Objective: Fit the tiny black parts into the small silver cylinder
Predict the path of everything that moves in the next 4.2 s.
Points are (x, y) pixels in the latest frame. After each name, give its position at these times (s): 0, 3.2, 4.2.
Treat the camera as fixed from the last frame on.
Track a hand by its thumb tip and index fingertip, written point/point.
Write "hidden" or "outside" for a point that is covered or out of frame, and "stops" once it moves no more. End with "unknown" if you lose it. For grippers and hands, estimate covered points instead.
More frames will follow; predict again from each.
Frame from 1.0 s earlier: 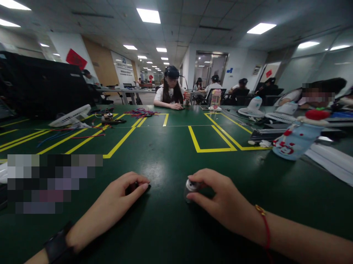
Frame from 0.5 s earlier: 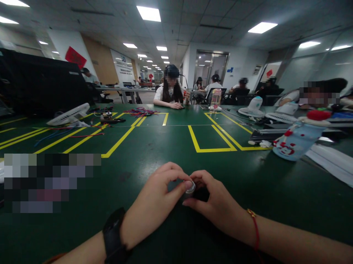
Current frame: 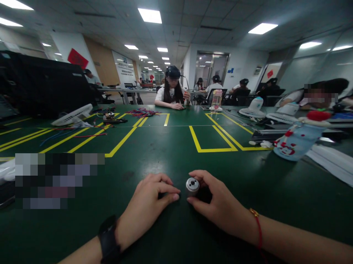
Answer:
small silver cylinder: (192, 188) (282, 169) (194, 187)
left hand: (177, 194)/(181, 193) (151, 178)/(153, 178) (181, 182)/(184, 183)
right hand: (192, 203)/(189, 177) (281, 171)/(285, 163) (196, 200)/(192, 177)

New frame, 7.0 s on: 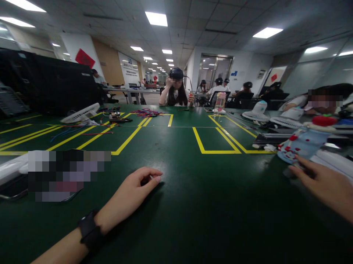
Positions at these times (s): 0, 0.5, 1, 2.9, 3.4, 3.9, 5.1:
small silver cylinder: (292, 172) (193, 190) (194, 192) (299, 179) (291, 175) (285, 171) (177, 179)
left hand: (161, 176)/(163, 174) (168, 179)/(171, 174) (190, 179)/(193, 182) (158, 171)/(160, 167) (158, 172)/(160, 168) (159, 172)/(161, 171) (179, 185)/(177, 175)
right hand: (291, 168)/(294, 159) (188, 206)/(190, 170) (191, 206)/(188, 184) (286, 162)/(290, 160) unknown

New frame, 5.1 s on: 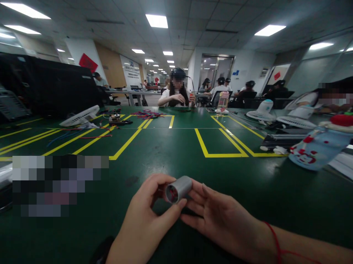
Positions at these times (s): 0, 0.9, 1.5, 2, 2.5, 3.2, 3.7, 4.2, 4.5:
small silver cylinder: (179, 190) (179, 190) (189, 205) (192, 206) (191, 204) (198, 203) (260, 172) (287, 170) (287, 170)
left hand: (180, 198)/(179, 186) (180, 201)/(179, 186) (180, 191)/(199, 222) (183, 194)/(199, 222) (190, 216)/(195, 202) (187, 197)/(189, 199) (163, 179)/(167, 173) (158, 174)/(161, 171) (156, 175)/(159, 174)
right hand: (203, 185)/(184, 181) (206, 191)/(188, 176) (208, 191)/(186, 185) (200, 223)/(186, 187) (210, 225)/(186, 200) (201, 220)/(194, 197) (254, 177)/(258, 163) (265, 171)/(282, 151) (190, 193)/(189, 197)

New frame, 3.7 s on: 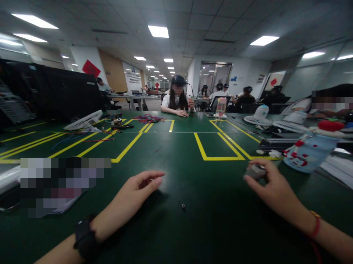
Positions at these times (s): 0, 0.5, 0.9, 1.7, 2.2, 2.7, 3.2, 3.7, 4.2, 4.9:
small silver cylinder: (254, 173) (279, 171) (279, 171) (301, 176) (301, 176) (298, 176) (194, 185) (193, 190) (213, 180) hidden
tiny black ring part: (183, 207) (183, 207) hidden hidden hidden hidden (194, 181) (193, 185) (189, 191) (183, 201)
left hand: (164, 179)/(167, 174) (159, 174)/(162, 173) (157, 175)/(160, 175) (157, 175)/(160, 174) (157, 175)/(161, 175) (157, 174)/(161, 175) (177, 176)/(180, 177) (184, 176)/(186, 180) (183, 198)/(189, 192) (167, 167)/(170, 168)
right hand: (249, 178)/(253, 164) (260, 172)/(275, 154) (188, 193)/(188, 196) (303, 166)/(311, 169) (307, 165)/(313, 168) (298, 164)/(305, 162) (194, 196)/(189, 173) (194, 201)/(191, 181) (211, 186)/(211, 168) (266, 157)/(281, 148)

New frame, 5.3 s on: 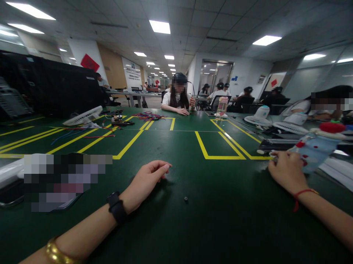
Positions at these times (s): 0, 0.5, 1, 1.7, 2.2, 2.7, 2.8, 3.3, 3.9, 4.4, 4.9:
small silver cylinder: hidden hidden (274, 164) (274, 164) (274, 164) (276, 165) (276, 166) (276, 166) (277, 166) (233, 168) (198, 198)
left hand: (170, 165)/(172, 167) (171, 165)/(172, 166) (169, 165)/(172, 166) (169, 165)/(171, 167) (170, 166)/(171, 167) (170, 165)/(172, 167) (170, 165)/(172, 166) (169, 166)/(172, 167) (170, 166)/(172, 167) (171, 166)/(173, 168) (199, 187)/(202, 188)
right hand: (272, 159)/(274, 155) (193, 208)/(183, 201) (278, 154)/(280, 157) (280, 155)/(285, 158) (277, 155)/(279, 157) unknown

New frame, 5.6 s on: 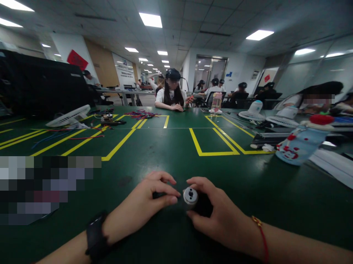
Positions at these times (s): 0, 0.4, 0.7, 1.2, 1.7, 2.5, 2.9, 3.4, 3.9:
small silver cylinder: (190, 199) (248, 159) (270, 163) (275, 165) (275, 165) (277, 165) (276, 165) (271, 164) (186, 200)
tiny black ring part: (191, 194) (175, 205) (175, 205) hidden hidden hidden hidden hidden (186, 195)
left hand: (177, 197)/(181, 198) (162, 176)/(168, 168) (158, 169)/(164, 165) (158, 171)/(163, 169) (158, 170)/(164, 170) (158, 170)/(164, 170) (158, 170)/(164, 170) (159, 170)/(165, 171) (166, 178)/(172, 175)
right hand: (192, 217)/(187, 183) (243, 164)/(248, 151) (254, 166)/(266, 149) (215, 169)/(212, 169) (275, 154)/(278, 156) (282, 156)/(284, 156) (280, 156)/(285, 158) (266, 158)/(266, 152) (187, 219)/(181, 179)

